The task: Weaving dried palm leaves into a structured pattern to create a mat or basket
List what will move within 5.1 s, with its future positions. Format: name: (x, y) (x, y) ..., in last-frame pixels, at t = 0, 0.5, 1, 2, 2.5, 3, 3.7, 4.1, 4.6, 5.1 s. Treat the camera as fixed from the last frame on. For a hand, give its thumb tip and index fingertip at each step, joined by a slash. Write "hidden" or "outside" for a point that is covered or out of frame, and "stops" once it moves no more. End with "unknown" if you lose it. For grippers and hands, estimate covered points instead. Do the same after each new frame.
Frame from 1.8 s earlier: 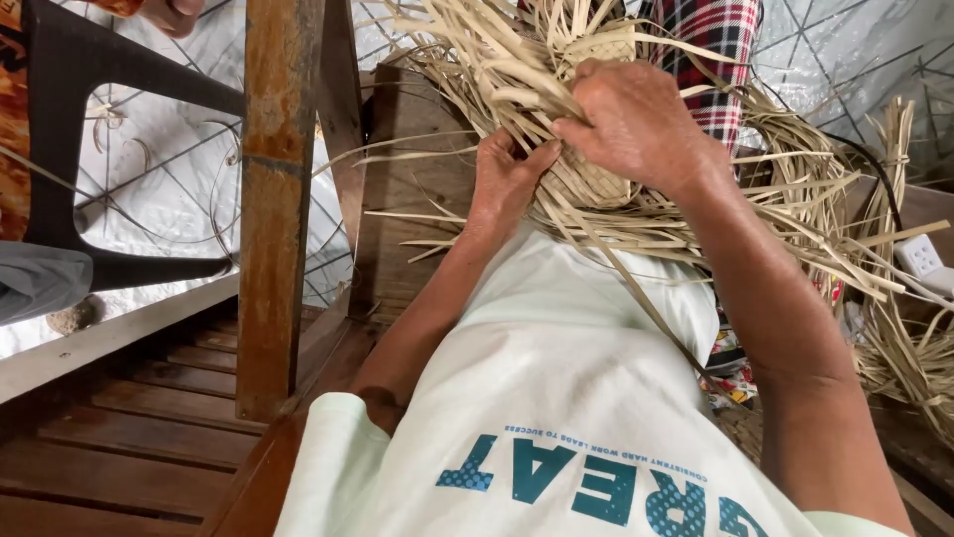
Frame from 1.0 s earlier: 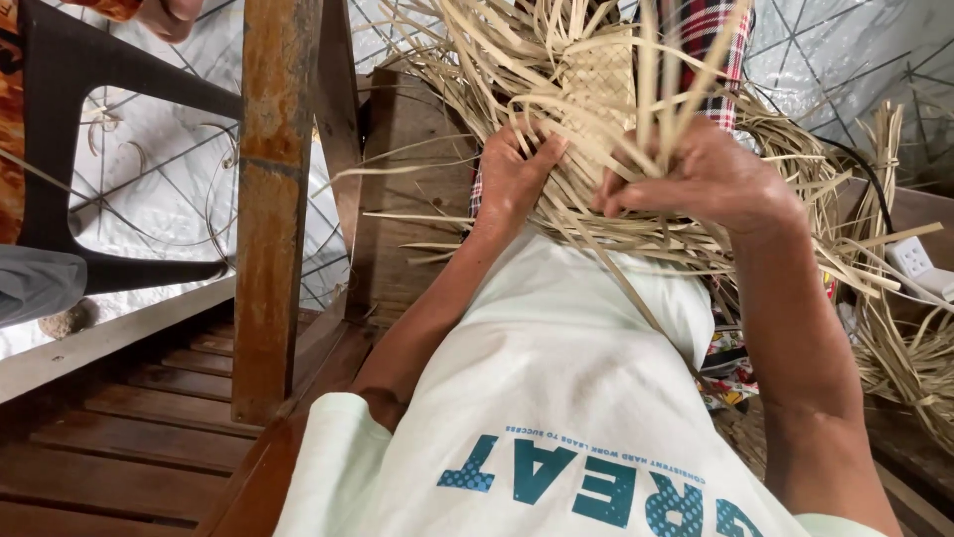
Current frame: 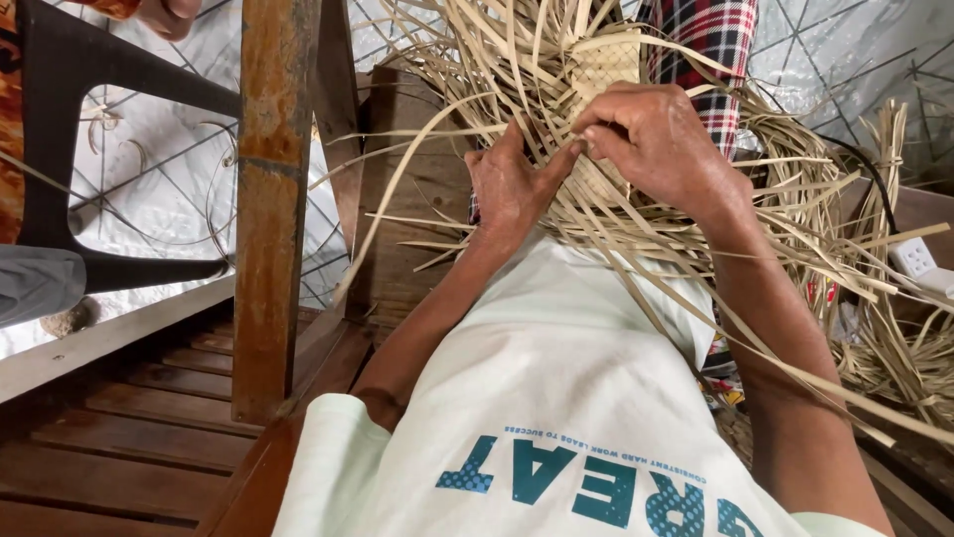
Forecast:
partly woven palm-leaf piece with loose strands: (590, 119) (590, 116) (595, 112) (599, 109) (602, 106) (606, 106) (600, 111) (607, 118) (630, 126) (634, 133)
left hand: (577, 148)/(537, 159) (575, 145)/(535, 83) (572, 116)/(510, 100) (564, 122)/(533, 162) (558, 123)/(537, 153) (570, 121)/(561, 137) (560, 132)/(537, 150) (577, 137)/(582, 121) (506, 193)/(507, 186) (559, 144)/(544, 158)
right hand: (591, 130)/(580, 130) (583, 136)/(572, 120) (676, 44)/(632, 75) outside/(923, 45) (568, 116)/(581, 82) (498, 210)/(485, 215) (591, 113)/(596, 80) (607, 61)/(633, 27) (668, 69)/(692, 30) (647, 79)/(680, 30)

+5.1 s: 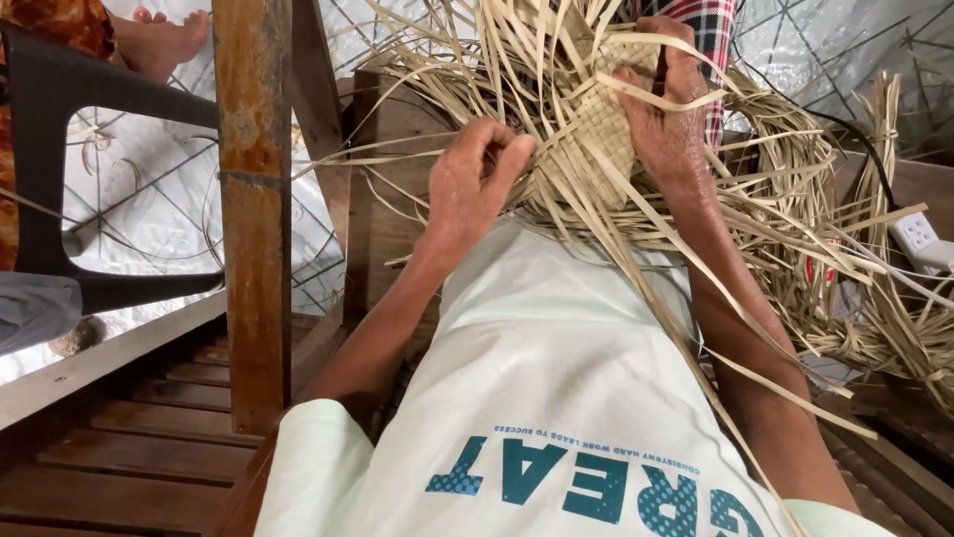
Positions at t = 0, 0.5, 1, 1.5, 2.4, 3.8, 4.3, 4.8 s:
partly woven palm-leaf piece with loose strands: (602, 128) (600, 126) (600, 128) (595, 121) (589, 117) stops
left hand: (527, 144)/(514, 159) (522, 162)/(526, 164) (542, 168)/(541, 177) (534, 164)/(537, 174) (543, 165)/(539, 168) (532, 147)/(541, 157) (526, 146)/(535, 159) (532, 144)/(542, 166)
right hand: (614, 73)/(642, 23) (607, 74)/(638, 26) (612, 82)/(642, 31) (652, 174)/(658, 159) (549, 131)/(552, 116) (581, 202)/(553, 207) (557, 166)/(567, 163) (564, 155)/(574, 185)

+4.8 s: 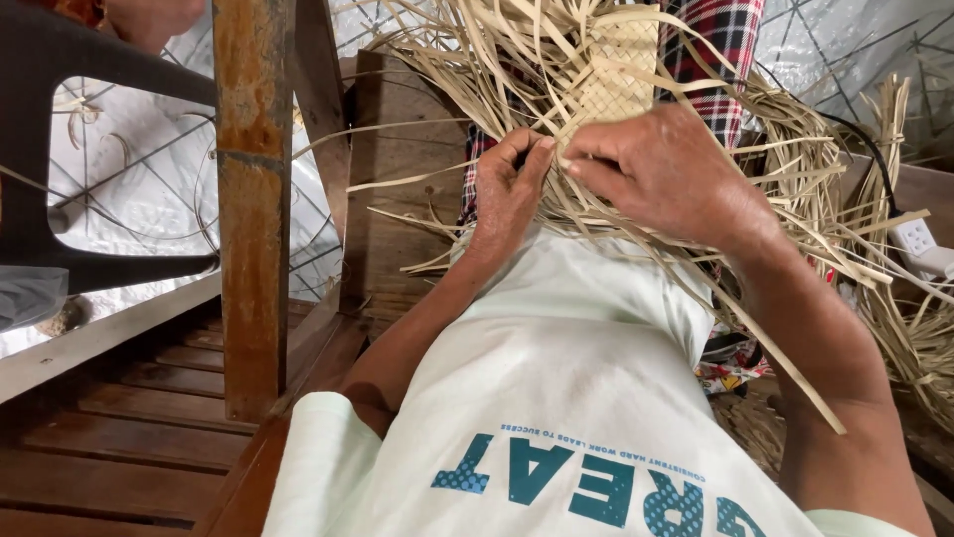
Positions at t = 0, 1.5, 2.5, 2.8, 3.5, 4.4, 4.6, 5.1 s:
left hand: (548, 139)/(557, 162) (544, 150)/(546, 151) (537, 151)/(555, 156) (540, 136)/(556, 151) (545, 145)/(553, 153) (553, 151)/(559, 146) (549, 148)/(556, 144) (546, 149)/(533, 149)
right hand: (582, 151)/(592, 183) (547, 119)/(547, 117) (604, 199)/(600, 203) (634, 187)/(622, 194) (597, 160)/(594, 170) (519, 127)/(514, 118) (546, 133)/(525, 102) (542, 124)/(547, 104)

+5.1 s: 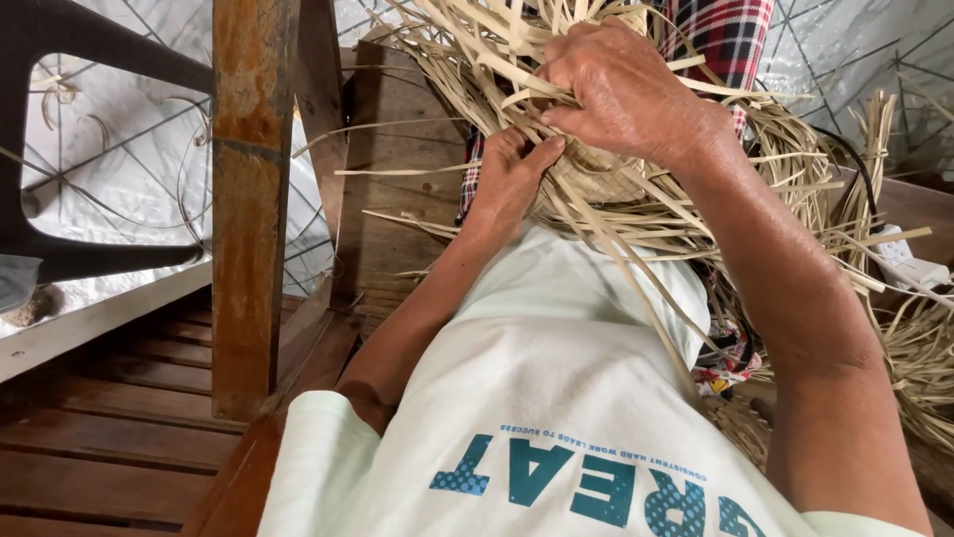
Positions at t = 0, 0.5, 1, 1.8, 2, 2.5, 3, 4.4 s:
left hand: (554, 146)/(540, 146) (552, 169)/(539, 142) (567, 144)/(575, 147) (573, 143)/(581, 142) (580, 149)/(588, 147) (576, 144)/(584, 134) (570, 135)/(555, 115) (580, 140)/(583, 121)
right hand: (553, 120)/(558, 100) (534, 137)/(548, 137) (608, 153)/(597, 150) (608, 165)/(617, 160) (606, 159)/(605, 169) (565, 100)/(577, 105) (587, 148)/(552, 104) (621, 187)/(623, 160)

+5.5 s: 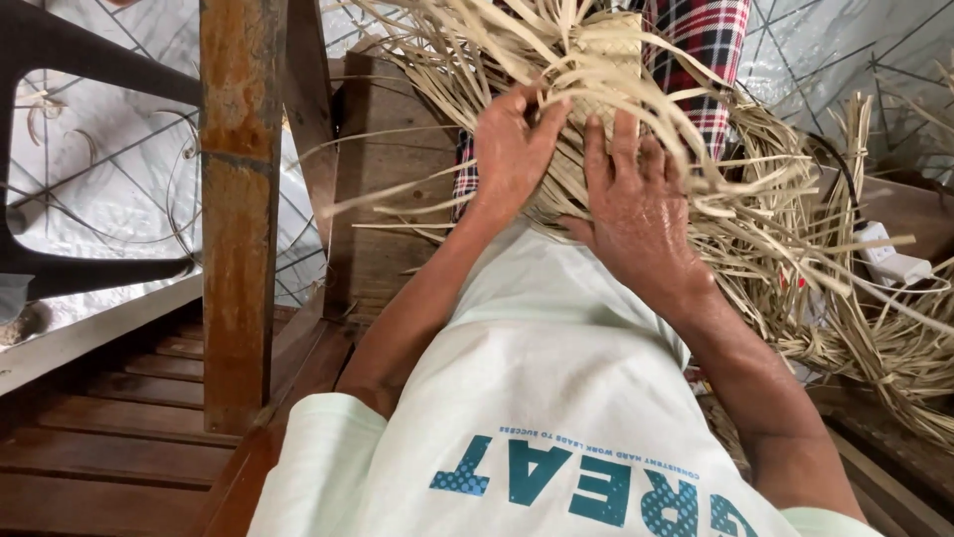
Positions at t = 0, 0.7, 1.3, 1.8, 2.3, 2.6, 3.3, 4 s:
left hand: (562, 111)/(550, 89) (492, 115)/(494, 134) (545, 127)/(534, 159) (563, 139)/(529, 183) (580, 139)/(569, 142) (573, 136)/(567, 150) (571, 139)/(563, 135) (579, 160)/(572, 136)
right hand: (557, 214)/(594, 121) (582, 212)/(593, 131) (583, 210)/(596, 134) (581, 205)/(595, 133) (584, 207)/(597, 138) (569, 217)/(592, 145) (590, 119)/(561, 114) (592, 125)/(571, 116)

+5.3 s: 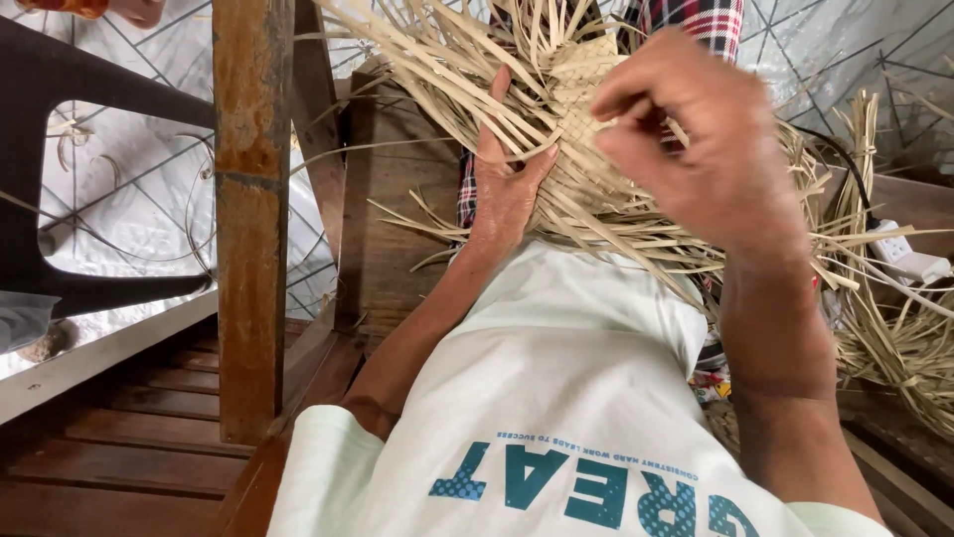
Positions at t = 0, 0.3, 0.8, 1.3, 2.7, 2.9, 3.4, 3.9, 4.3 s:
left hand: (561, 157)/(506, 73) (572, 148)/(513, 70) (577, 143)/(528, 72) (577, 145)/(527, 61) (462, 142)/(408, 122) (459, 158)/(399, 119) unknown
right hand: (603, 118)/(608, 117) (531, 160)/(540, 166) (491, 161)/(491, 167) (410, 306)/(402, 309) (576, 182)/(625, 104) (575, 186)/(621, 105) (570, 189)/(606, 111) (564, 195)/(603, 116) (564, 194)/(604, 115)

